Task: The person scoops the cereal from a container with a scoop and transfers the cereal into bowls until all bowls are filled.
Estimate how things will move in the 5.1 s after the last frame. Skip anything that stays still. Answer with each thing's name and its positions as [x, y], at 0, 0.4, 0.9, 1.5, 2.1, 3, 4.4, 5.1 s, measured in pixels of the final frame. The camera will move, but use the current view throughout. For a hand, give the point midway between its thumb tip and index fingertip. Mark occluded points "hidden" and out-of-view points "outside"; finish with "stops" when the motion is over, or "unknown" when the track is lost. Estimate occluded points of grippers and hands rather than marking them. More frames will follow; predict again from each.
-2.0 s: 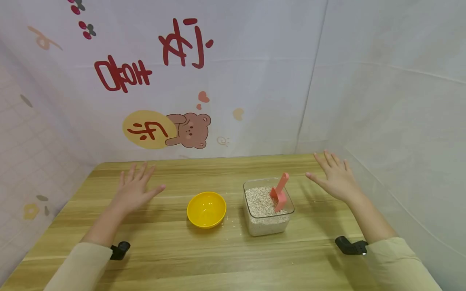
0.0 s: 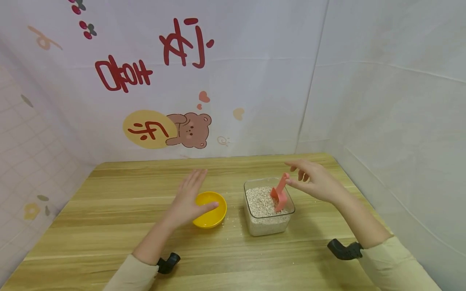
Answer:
left hand: [213, 187] [223, 188] [238, 191] [249, 193] unknown
right hand: [287, 173] [284, 175] [281, 179] [278, 182] [278, 184] [283, 190] [291, 196] [291, 200]

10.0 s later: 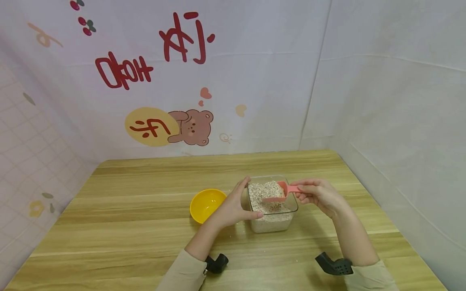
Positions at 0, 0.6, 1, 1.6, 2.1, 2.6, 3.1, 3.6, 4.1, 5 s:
pink plastic scoop: [282, 191] [283, 189] [284, 188] [284, 187] [280, 188] [276, 188] [269, 189] [262, 189] [253, 188] [241, 188]
right hand: [295, 188] [297, 187] [297, 185] [297, 185] [294, 186] [290, 186] [283, 187] [276, 187] [268, 187] [254, 186]

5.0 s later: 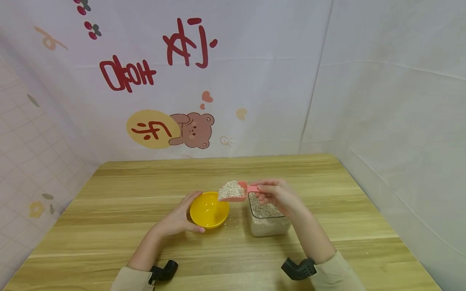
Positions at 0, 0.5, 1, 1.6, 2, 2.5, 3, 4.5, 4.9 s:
pink plastic scoop: [242, 191] [238, 192] [235, 192] [231, 195] [229, 196] [230, 197] [232, 195] [241, 193] [249, 191]
right hand: [255, 188] [250, 187] [247, 187] [240, 189] [237, 190] [236, 191] [237, 188] [253, 189] [263, 188]

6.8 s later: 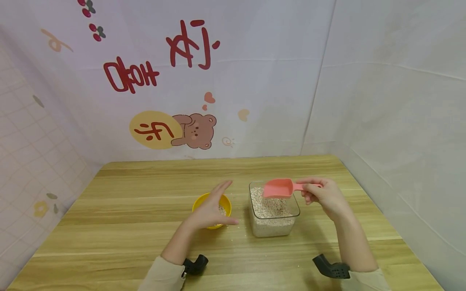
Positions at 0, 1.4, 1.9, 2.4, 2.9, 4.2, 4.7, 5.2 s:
pink plastic scoop: [285, 188] [282, 192] [279, 193] [276, 194] [270, 194] [272, 195] [275, 194] [277, 192]
left hand: [236, 201] [257, 200] stops
right hand: [300, 185] [295, 189] [290, 191] [285, 193] [276, 192] [282, 190] [286, 190] [288, 189]

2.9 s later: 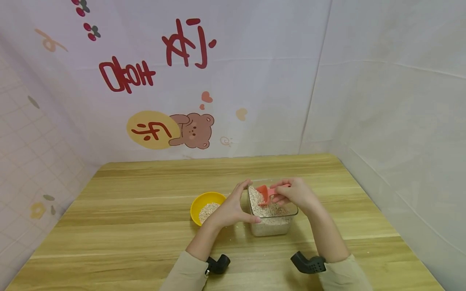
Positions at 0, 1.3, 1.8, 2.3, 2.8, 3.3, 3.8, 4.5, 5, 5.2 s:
pink plastic scoop: [268, 193] [270, 194] [273, 193] [275, 191] [275, 190] [275, 188] [272, 187] [262, 189] [256, 189] [253, 189]
left hand: [257, 199] [257, 199] [256, 199] [255, 199] [255, 199] [251, 197] [243, 197] [227, 201] [216, 204] [212, 205]
right hand: [274, 191] [280, 189] [284, 189] [286, 188] [288, 187] [288, 185] [286, 184] [275, 186] [269, 187] [267, 186]

